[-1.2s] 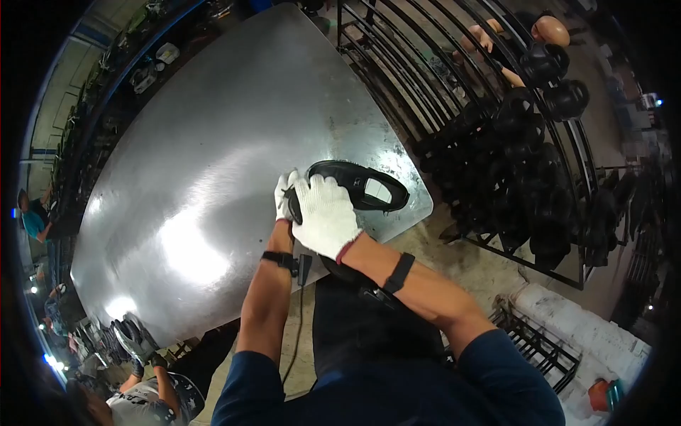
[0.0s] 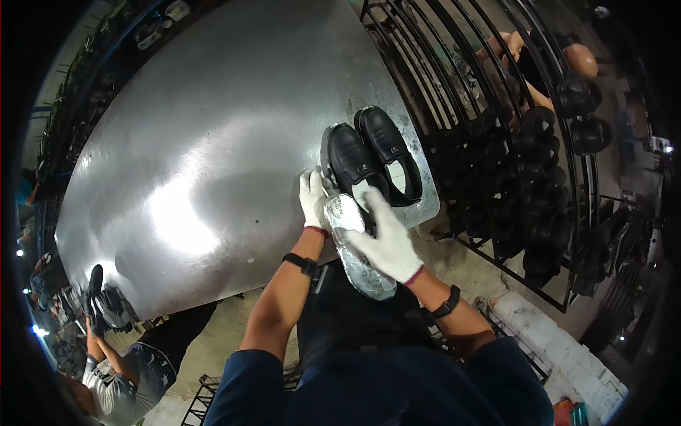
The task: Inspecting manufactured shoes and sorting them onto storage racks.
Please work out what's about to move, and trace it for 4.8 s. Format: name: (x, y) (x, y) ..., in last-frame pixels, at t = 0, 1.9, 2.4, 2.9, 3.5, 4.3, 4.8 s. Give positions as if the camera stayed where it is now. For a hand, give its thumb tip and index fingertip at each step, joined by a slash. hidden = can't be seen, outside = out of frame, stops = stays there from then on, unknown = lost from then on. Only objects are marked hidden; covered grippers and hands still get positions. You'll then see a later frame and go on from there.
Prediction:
black loafer: (388, 153) (597, 237) hidden hidden hidden hidden hidden
black loafer: (354, 170) (601, 200) hidden hidden hidden hidden hidden
black loafer: hidden (302, 21) (328, 28) (355, 134) (315, 196) (385, 168) (375, 159)
metal shoe last: hidden hidden hidden hidden hidden (355, 231) (284, 193)
left hand: (316, 169)/(320, 168) (228, 200)/(243, 198) (239, 219)/(251, 221) (319, 112)/(314, 102) (302, 160)/(297, 152) (290, 157)/(303, 152) (269, 192)/(282, 181)
right hand: (352, 230)/(372, 189) (600, 213)/(600, 217) (354, 21)/(357, 29) (354, 159)/(353, 150) (299, 228)/(318, 181) (410, 215)/(437, 194) (314, 187)/(316, 166)

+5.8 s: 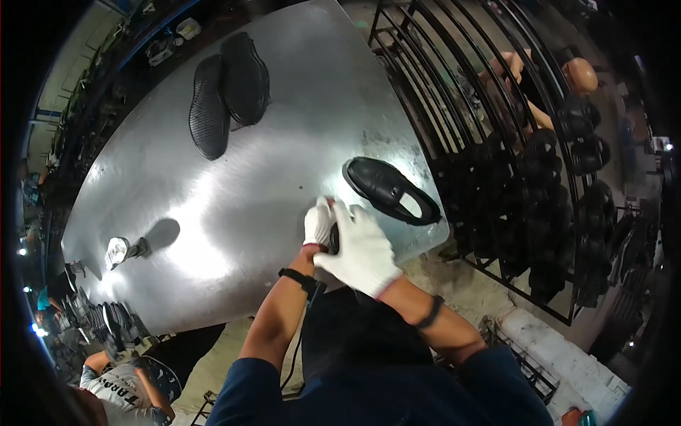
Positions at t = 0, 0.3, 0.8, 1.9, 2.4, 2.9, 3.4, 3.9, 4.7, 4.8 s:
black loafer: (392, 192) (392, 192) (392, 192) (465, 225) (436, 154) hidden hidden hidden hidden hidden
black loafer: (338, 243) (389, 297) (391, 222) (452, 226) (420, 153) hidden hidden hidden hidden hidden
black loafer: (245, 78) (245, 78) (245, 78) (245, 78) (245, 78) (245, 78) (245, 78) (294, 130) (363, 222) (347, 235)
metal shoe last: hidden (381, 259) (376, 269) (138, 242) stops
left hand: (332, 199)/(332, 201) (350, 257)/(342, 236) (335, 197)/(344, 197) (173, 257)/(184, 244) (256, 223)/(263, 226) (263, 228)/(272, 231) (290, 205)/(293, 203) (276, 167)/(265, 167) (348, 185)/(345, 178) (316, 191)/(321, 184)
right hand: (331, 256)/(349, 206) (379, 320)/(381, 308) (412, 258)/(440, 231) (461, 239)/(461, 237) (426, 159)/(430, 162) (427, 140)/(425, 139) (297, 110)/(296, 119) (325, 158)/(321, 158) (356, 237)/(362, 197) (346, 253)/(348, 213)

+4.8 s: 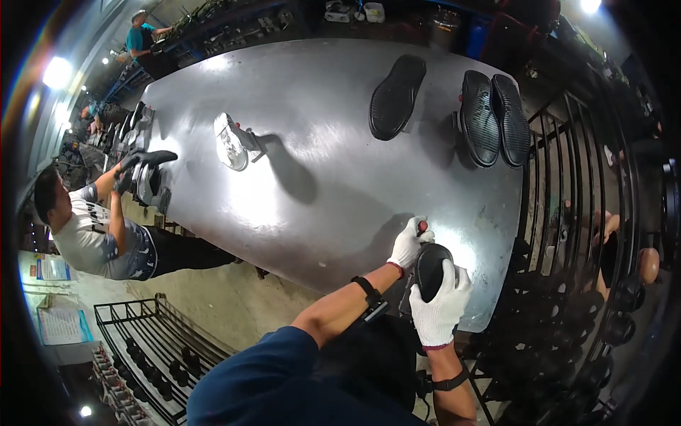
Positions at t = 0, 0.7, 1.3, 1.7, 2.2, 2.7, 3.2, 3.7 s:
black loafer: (431, 274) (451, 357) (486, 258) stops
black loafer: (397, 97) (397, 97) (397, 97) (397, 97) (422, 106) (436, 278) (431, 297) (450, 362)
metal shoe last: hidden (471, 294) (447, 294) (361, 192) (202, 141) stops
metal shoe last: hidden hidden hidden hidden hidden hidden (485, 272) (465, 298)
left hand: (422, 223)/(428, 220) (436, 286)/(440, 268) (432, 244)/(436, 237) (367, 201)/(378, 197) (302, 154)/(297, 147) (430, 223)/(425, 223) (420, 232)/(420, 221) (439, 263)/(445, 235)
right hand: (421, 286)/(451, 257) (423, 376)/(452, 368) (440, 328)/(453, 312) (410, 212)/(419, 191) (424, 115)/(423, 118) (438, 305)/(449, 279) (409, 307)/(436, 281) (428, 379)/(451, 376)

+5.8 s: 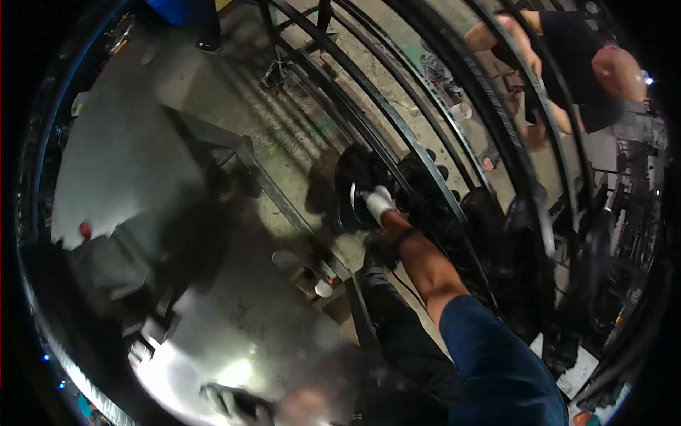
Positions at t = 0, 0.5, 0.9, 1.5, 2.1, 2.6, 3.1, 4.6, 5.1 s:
black loafer: (375, 179) (389, 124) hidden hidden hidden hidden hidden hidden hidden
black loafer: (352, 189) (372, 139) hidden hidden hidden hidden hidden hidden hidden
black loafer: hidden hidden (110, 337) outside (320, 421) outside outside stops
black loafer: (125, 410) (125, 410) (125, 410) (125, 410) (125, 410) (125, 410) (125, 410) outside outside
left hand: (256, 401)/(224, 388) (262, 404)/(231, 389) (278, 381)/(257, 368) (245, 373)/(228, 346) (274, 353)/(282, 345) outside (266, 404)/(276, 391) (277, 379)/(277, 371) outside
right hand: (369, 196)/(371, 199) (369, 154)/(382, 142) (211, 388)/(202, 331) outside outside outside outside outside outside

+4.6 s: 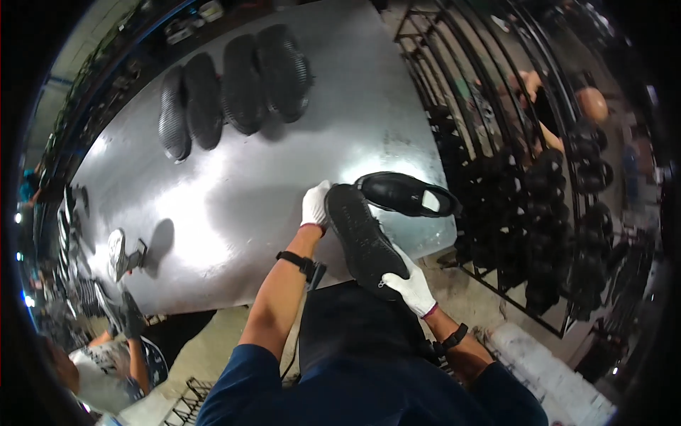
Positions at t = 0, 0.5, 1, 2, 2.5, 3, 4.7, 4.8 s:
black loafer: (408, 195) (408, 195) (408, 195) (417, 179) (459, 191) hidden hidden hidden
black loafer: (365, 241) (401, 295) (401, 224) (391, 203) (445, 192) hidden hidden hidden
black loafer: (284, 72) (284, 72) (284, 72) (284, 72) (284, 72) hidden (362, 243) (370, 253)
metal shoe last: hidden (384, 255) (369, 250) (241, 226) (130, 243) stops
left hand: (333, 188)/(330, 191) (348, 238)/(345, 223) (327, 171)/(338, 169) (203, 236)/(213, 219) (238, 223)/(248, 216) (244, 226)/(253, 226) (350, 188)/(345, 177) (351, 199)/(343, 186)
right hand: (382, 276)/(390, 245) (385, 313)/(405, 292) (420, 260)/(446, 236) (415, 211)/(418, 204) (451, 187)/(445, 187) (452, 138)/(455, 142) (363, 247)/(378, 209) (369, 262)/(387, 227)

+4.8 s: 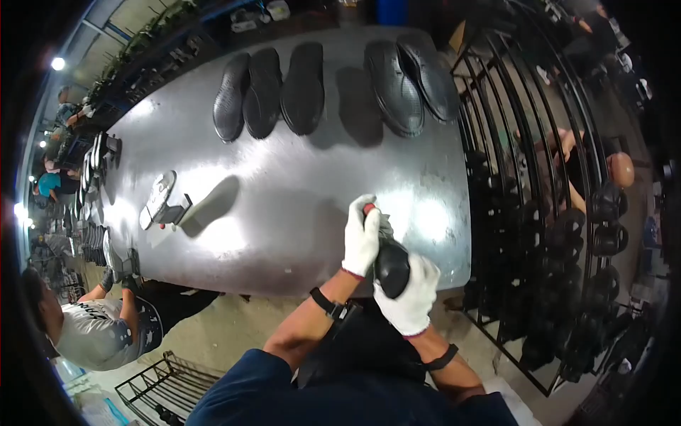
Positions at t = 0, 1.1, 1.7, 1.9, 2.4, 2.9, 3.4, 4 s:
black loafer: (392, 269) (424, 210) (424, 210) (424, 210) (424, 210) (424, 210) (424, 210) (423, 174)
black loafer: (303, 88) (303, 88) (317, 118) (380, 206) (377, 234) (448, 336) (401, 204) (395, 194)
metal shoe last: (384, 230) (311, 215) (176, 206) stops
metal shoe last: hidden hidden hidden hidden hidden (394, 282) (394, 272) (326, 230)
left hand: (384, 216)/(379, 202) (303, 211)/(318, 199) (308, 195)/(296, 184) (349, 173)/(348, 168) (364, 197)/(361, 198) (368, 226)/(362, 208) (366, 211)/(370, 210) (297, 220)/(306, 211)
right hand: (387, 279)/(413, 248) (346, 215)/(356, 186) (332, 132)/(333, 134) (393, 232)/(396, 209) (357, 253)/(389, 209) (439, 351)/(459, 338) (427, 258)/(436, 233) (418, 202)/(430, 194)

